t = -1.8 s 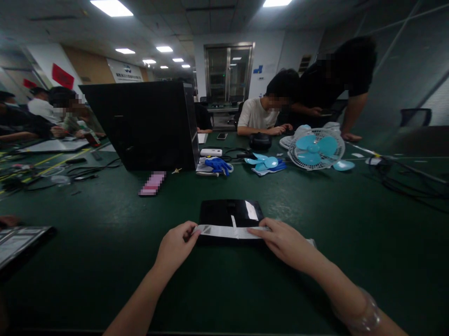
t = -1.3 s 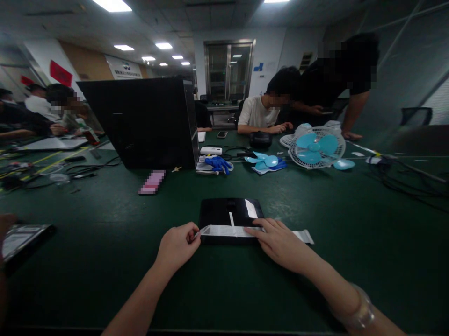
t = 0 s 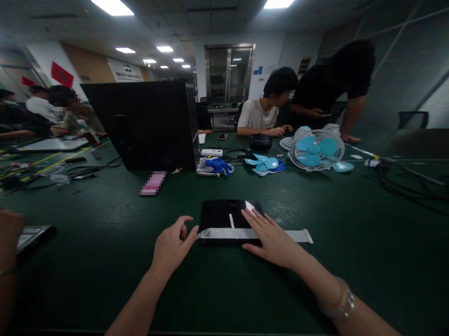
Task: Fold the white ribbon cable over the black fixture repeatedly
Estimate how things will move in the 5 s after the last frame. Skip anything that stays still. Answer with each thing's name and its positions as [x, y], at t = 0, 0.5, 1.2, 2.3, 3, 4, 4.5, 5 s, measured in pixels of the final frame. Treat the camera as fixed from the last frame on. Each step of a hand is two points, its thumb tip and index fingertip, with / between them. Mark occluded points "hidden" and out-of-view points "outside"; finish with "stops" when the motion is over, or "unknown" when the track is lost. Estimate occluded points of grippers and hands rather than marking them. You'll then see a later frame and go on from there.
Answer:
white ribbon cable: [253, 234] [278, 223] [368, 236] [349, 204] [260, 211] [225, 208] [215, 210] [224, 209]
glossy black fixture plate: [233, 221] [266, 208] [372, 220] [370, 221] [370, 221] [284, 214] [250, 212] [230, 219]
left hand: [196, 226]/[192, 222] [193, 225]/[189, 221] [194, 228]/[191, 223] [192, 228]/[191, 224] [204, 221]/[201, 207] [190, 209]/[189, 202] [179, 209]/[176, 201] [186, 212]/[185, 203]
right hand: [244, 246]/[242, 211] [270, 225]/[278, 207] [349, 220]/[359, 219] [354, 208]/[350, 199] [279, 217]/[261, 207] unknown

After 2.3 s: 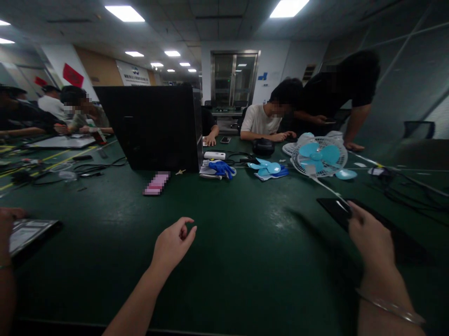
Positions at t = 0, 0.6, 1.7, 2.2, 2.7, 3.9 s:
white ribbon cable: [351, 211] [262, 214] [227, 210] [217, 211] [226, 211] [252, 231]
glossy black fixture plate: [372, 230] [372, 230] [285, 219] [252, 215] [231, 222] [233, 221]
left hand: [194, 228]/[192, 224] [206, 222]/[204, 208] [193, 210]/[192, 203] [182, 209]/[179, 201] [189, 213]/[188, 204] [208, 228]/[206, 224]
right hand: [355, 216]/[351, 207] [280, 221]/[262, 210] unknown

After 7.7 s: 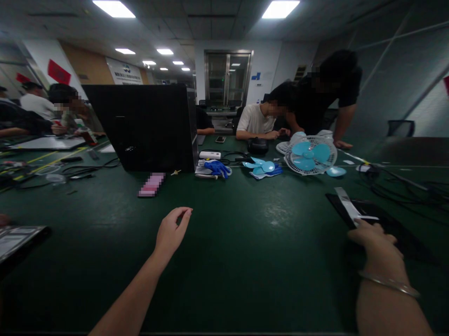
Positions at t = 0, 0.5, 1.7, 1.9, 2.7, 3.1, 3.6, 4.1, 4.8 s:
white ribbon cable: [368, 235] [360, 216] [237, 230] [236, 231] [247, 273] [248, 282] [242, 231] [247, 232] [247, 233]
glossy black fixture plate: [379, 227] [379, 227] [379, 227] [377, 225] [258, 210] [231, 224] stops
left hand: [188, 211]/[191, 210] [190, 212]/[192, 210] [208, 234]/[210, 235] [208, 234]/[210, 234] [208, 257]/[212, 254] [207, 257]/[212, 254] [205, 232]/[209, 226] [203, 229]/[200, 231] [203, 221]/[201, 230]
right hand: [348, 227]/[356, 220] [341, 208]/[344, 204] [289, 209]/[292, 196] [329, 211]/[346, 211] [274, 232]/[261, 218] [255, 246]/[237, 235] [260, 241]/[245, 223] [259, 236]/[247, 227] [241, 243]/[230, 228]

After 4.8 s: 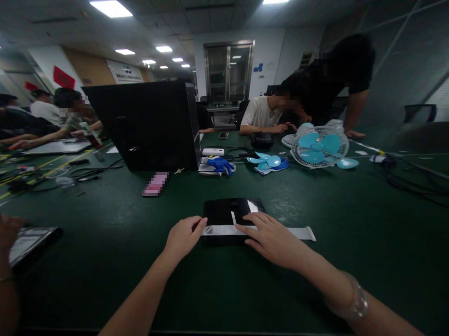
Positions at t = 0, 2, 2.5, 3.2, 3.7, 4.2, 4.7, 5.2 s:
white ribbon cable: [254, 231] [392, 225] [372, 220] [338, 213] [257, 257] [256, 261] [258, 269] [254, 274]
glossy black fixture plate: [235, 219] [404, 223] [409, 227] [409, 227] [409, 227] [331, 213] [292, 206] [239, 220]
left hand: [208, 219]/[206, 228] [201, 216]/[201, 224] [201, 215]/[201, 222] [205, 218]/[204, 214] [219, 251]/[222, 250] [218, 251]/[220, 254] [218, 257]/[220, 258] [217, 264]/[215, 266]
right hand: [248, 241]/[236, 226] [373, 212]/[390, 214] unknown

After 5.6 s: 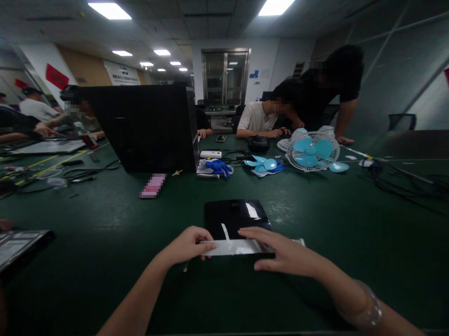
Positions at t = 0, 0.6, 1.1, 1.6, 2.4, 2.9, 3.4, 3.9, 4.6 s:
white ribbon cable: [247, 246] [255, 230] [253, 230] [254, 229] [255, 229] [286, 220] [364, 223] [380, 229] [381, 230]
glossy black fixture plate: [237, 222] [237, 222] [237, 222] [237, 222] [237, 221] [274, 207] [361, 212] [382, 221] [377, 218]
left hand: [217, 247]/[215, 250] [210, 232]/[211, 223] [205, 229]/[207, 225] [206, 219]/[205, 216] [198, 212]/[199, 212] stops
right hand: [256, 259]/[240, 234] [263, 235]/[247, 227] [260, 237]/[246, 228] [244, 253]/[233, 228] [247, 242]/[242, 214] [276, 223]/[280, 205] [344, 209]/[363, 211] [359, 213]/[383, 219] [381, 221]/[391, 227]

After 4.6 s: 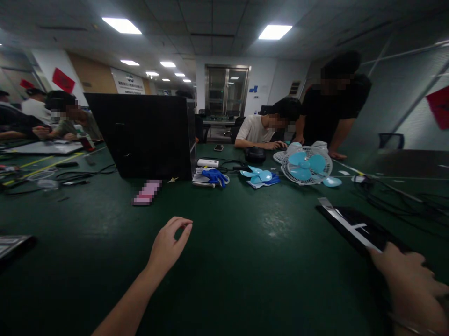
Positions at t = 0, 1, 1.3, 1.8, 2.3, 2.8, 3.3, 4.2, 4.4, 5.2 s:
white ribbon cable: [373, 248] [247, 264] [249, 277] [249, 287] [247, 302] [245, 294] [242, 244] [244, 245] [244, 245] [249, 244]
glossy black fixture plate: [369, 236] [369, 236] [369, 236] [333, 227] [248, 227] [227, 233] stops
left hand: [190, 225]/[192, 223] [207, 261]/[213, 252] [209, 262]/[213, 264] [208, 265]/[212, 267] [207, 276]/[208, 278] [208, 274]/[206, 276] [201, 247]/[206, 235] [196, 248]/[198, 242] [201, 240]/[197, 235] [192, 224]/[193, 225]
right hand: [373, 239]/[383, 245] [263, 278]/[250, 256] [296, 236]/[302, 222] [307, 235]/[317, 228] [256, 268]/[247, 245] [243, 272]/[229, 254] [245, 251]/[227, 242] [247, 254]/[226, 241] [242, 253]/[225, 237] [236, 256]/[232, 227]

